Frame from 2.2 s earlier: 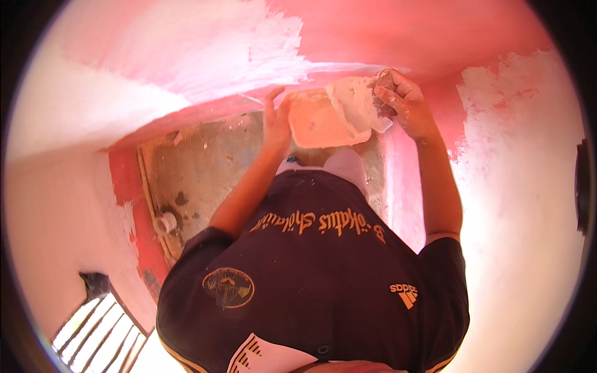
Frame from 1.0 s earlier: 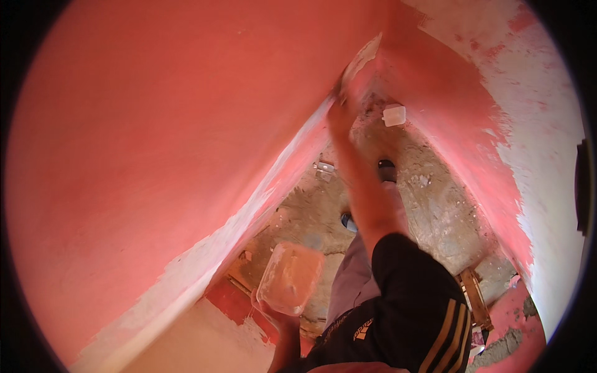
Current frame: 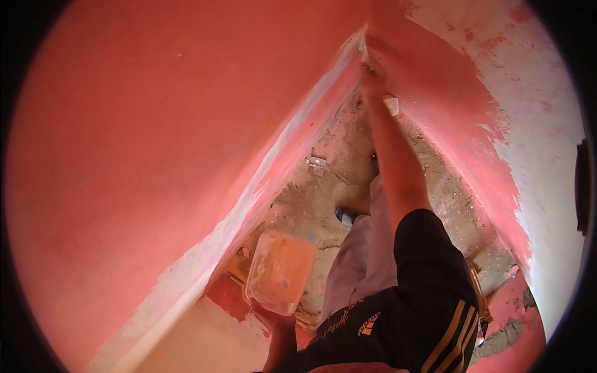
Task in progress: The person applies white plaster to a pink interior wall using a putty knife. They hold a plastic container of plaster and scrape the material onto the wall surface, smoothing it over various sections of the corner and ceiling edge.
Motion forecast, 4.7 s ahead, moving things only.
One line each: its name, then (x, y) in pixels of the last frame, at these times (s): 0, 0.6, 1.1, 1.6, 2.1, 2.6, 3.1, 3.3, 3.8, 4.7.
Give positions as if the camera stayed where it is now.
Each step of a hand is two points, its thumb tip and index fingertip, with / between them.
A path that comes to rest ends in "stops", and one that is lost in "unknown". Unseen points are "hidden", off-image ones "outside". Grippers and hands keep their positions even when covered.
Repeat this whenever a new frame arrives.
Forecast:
rectangular plastic plaster container: (280, 272) (281, 269) (280, 279) (275, 289) (270, 285) (276, 283) (248, 299) (245, 302) (245, 301) (254, 278)
wide plaster-covered putty knife: (364, 51) (358, 47) (370, 53) (354, 81) (270, 187) (318, 127) (309, 120) (266, 195) (271, 174) (327, 89)
left hand: (265, 292)/(255, 278) (248, 298)/(252, 276) (251, 303)/(255, 285) (254, 315)/(255, 298) (271, 310)/(247, 298) (272, 306)/(254, 292) (236, 317)/(234, 307) (239, 315)/(231, 307) (234, 319)/(234, 305) (239, 305)/(230, 290)
right hand: (366, 66)/(364, 64) (353, 59)/(354, 54) (364, 68)/(363, 70) (355, 90)/(354, 88) (281, 193)/(273, 185) (315, 128)/(317, 114) (311, 133)/(313, 122) (272, 199)/(271, 189) (271, 183)/(273, 169) (328, 103)/(331, 101)

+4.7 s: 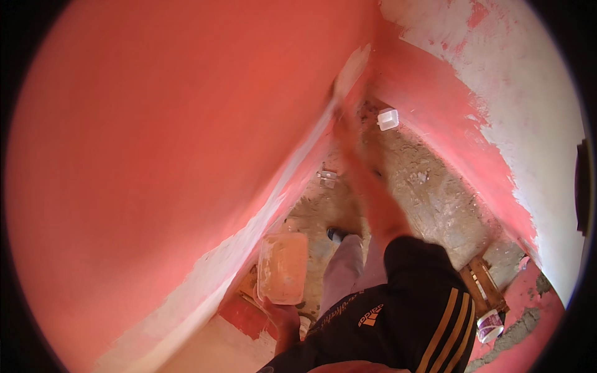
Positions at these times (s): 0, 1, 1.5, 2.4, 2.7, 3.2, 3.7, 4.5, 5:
rectangular plastic plaster container: (283, 269) (258, 291) (258, 298) (249, 304) (254, 303) (254, 302) (262, 293) (267, 279) (259, 289)
wide plaster-covered putty knife: (337, 101) (338, 101) (354, 110) (319, 162) (270, 213) (280, 203) (351, 89) (331, 110) (350, 122)
left hand: (270, 295)/(258, 284) (245, 316)/(244, 301) (248, 321)/(245, 308) (242, 327)/(242, 310) (245, 327)/(245, 312) (246, 326)/(246, 310) (249, 315)/(250, 301) (266, 307)/(254, 299) (258, 307)/(252, 298)
right hand: (338, 112)/(340, 112) (341, 118)/(338, 112) (340, 128)/(337, 126) (318, 175)/(315, 169) (277, 224)/(272, 213) (281, 208)/(281, 199) (346, 124)/(343, 114) (327, 119)/(331, 105) (337, 134)/(335, 129)

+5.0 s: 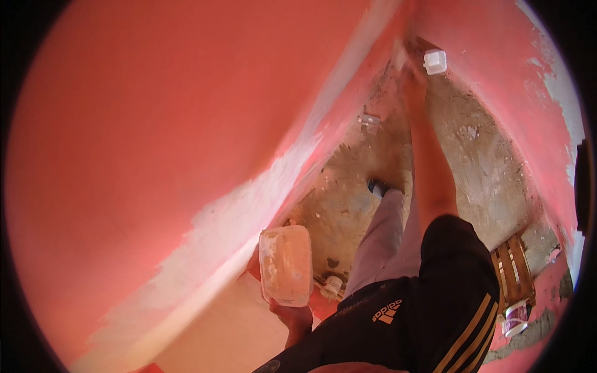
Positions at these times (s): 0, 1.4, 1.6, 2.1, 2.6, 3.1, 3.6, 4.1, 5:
rectangular plastic plaster container: (285, 265) (291, 243) (304, 234) (315, 216) (331, 223) (319, 253) (293, 321) (296, 312) (343, 286)
wide plaster-covered putty knife: (402, 56) (421, 143) (425, 210) (373, 275) (395, 315) (385, 340) (288, 336) (289, 341) (346, 315)
left hand: (281, 288)/(276, 275) (264, 273)/(264, 248) (262, 264)/(263, 231) (253, 248)/(256, 212) (270, 251)/(286, 220) (272, 268)/(283, 247) (254, 317)/(262, 304) (257, 308)/(268, 297) (289, 289)/(308, 275)
right hand: (387, 70)/(383, 63) (447, 152)/(448, 144) (453, 237)/(470, 201) (431, 277)/(397, 295) (431, 322)/(424, 328) (414, 352)/(409, 353) (303, 340)/(278, 338) (299, 344)/(281, 342) (333, 316)/(282, 301)

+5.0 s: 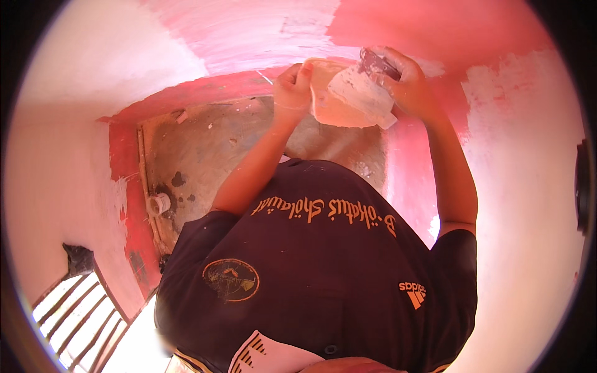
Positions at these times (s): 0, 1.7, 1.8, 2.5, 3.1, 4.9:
rectangular plastic plaster container: (340, 94) (349, 100) (344, 97) (298, 97) (258, 95) (253, 81)
wide plaster-covered putty knife: (364, 90) (373, 120) (371, 118) (373, 75) (428, 78) (381, 74)
left hand: (308, 64)/(312, 76) (336, 87)/(328, 80) (330, 85)/(322, 79) (263, 87)/(267, 89) (228, 88)/(235, 90) (239, 69)/(240, 75)
right hand: (376, 75)/(366, 46) (381, 108)/(372, 93) (381, 105)/(372, 91) (384, 85)/(384, 80) (422, 80)/(428, 81) (386, 82)/(388, 79)

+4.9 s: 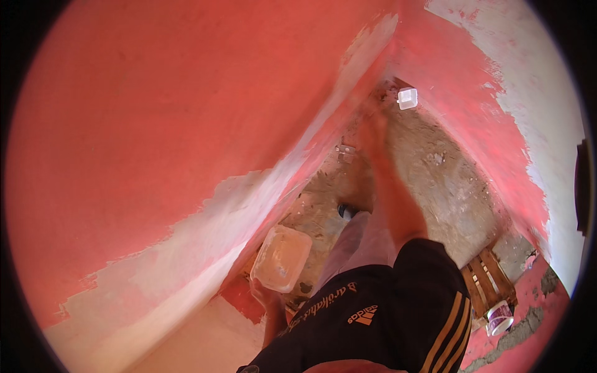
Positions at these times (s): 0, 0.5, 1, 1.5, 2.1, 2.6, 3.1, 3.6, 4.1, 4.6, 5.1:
rectangular plastic plaster container: (281, 258) (295, 255) (300, 244) (299, 250) (288, 261) (289, 261) (284, 270) (281, 263) (307, 232) (315, 204) (297, 239)
wide plaster-covered putty knife: (368, 104) (323, 120) (337, 115) (348, 91) (311, 147) (300, 160) (301, 172) (297, 167) (417, 20) (418, 26) (396, 68)
left hand: (261, 269)/(269, 259) (265, 271)/(272, 261) (268, 262)/(276, 247) (269, 268)/(278, 254) (256, 276)/(266, 261) (265, 277)/(270, 264) (254, 285)/(265, 270) (256, 276)/(260, 263) (280, 243)/(277, 233) (296, 212)/(287, 203) (289, 247)/(274, 238)
right hand: (380, 106)/(379, 99) (348, 124)/(346, 116) (350, 112)/(347, 109) (349, 105)/(347, 101) (318, 157)/(316, 141) (317, 165)/(317, 167) (311, 173)/(306, 167) (319, 159)/(313, 148) (413, 28)/(411, 26) (423, 43)/(416, 47) (398, 79)/(392, 77)

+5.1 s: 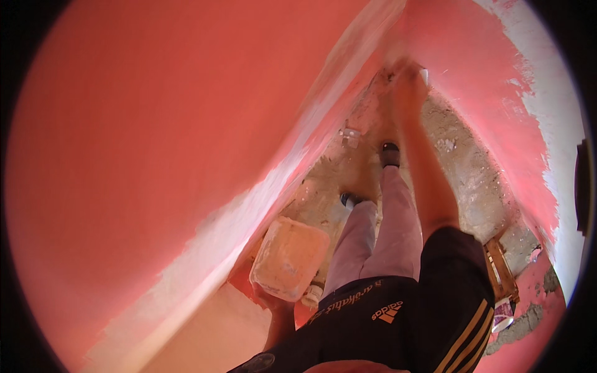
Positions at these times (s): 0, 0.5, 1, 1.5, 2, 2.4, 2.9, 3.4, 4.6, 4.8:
rectangular plastic plaster container: (289, 258) (273, 270) (272, 274) (264, 287) (260, 290) (262, 288) (260, 285) (257, 285) (285, 252) (291, 244)
wide plaster-covered putty knife: (396, 56) (324, 148) (279, 180) (278, 185) (287, 195) (279, 193) (278, 185) (274, 174) (401, 12) (335, 135)
left hand: (280, 269)/(266, 257) (280, 283)/(255, 270) (271, 287)/(252, 272) (253, 300)/(245, 287) (255, 303)/(243, 288) (265, 301)/(244, 286) (267, 295)/(245, 283) (256, 294)/(242, 283) (288, 262)/(259, 251) (299, 256)/(266, 242)
right hand: (399, 69)/(392, 66) (336, 151)/(333, 147) (298, 184)/(290, 172) (292, 193)/(288, 181) (304, 194)/(298, 185) (284, 202)/(279, 189) (290, 194)/(281, 184) (283, 194)/(275, 182) (401, 33)/(400, 27) (339, 141)/(331, 129)

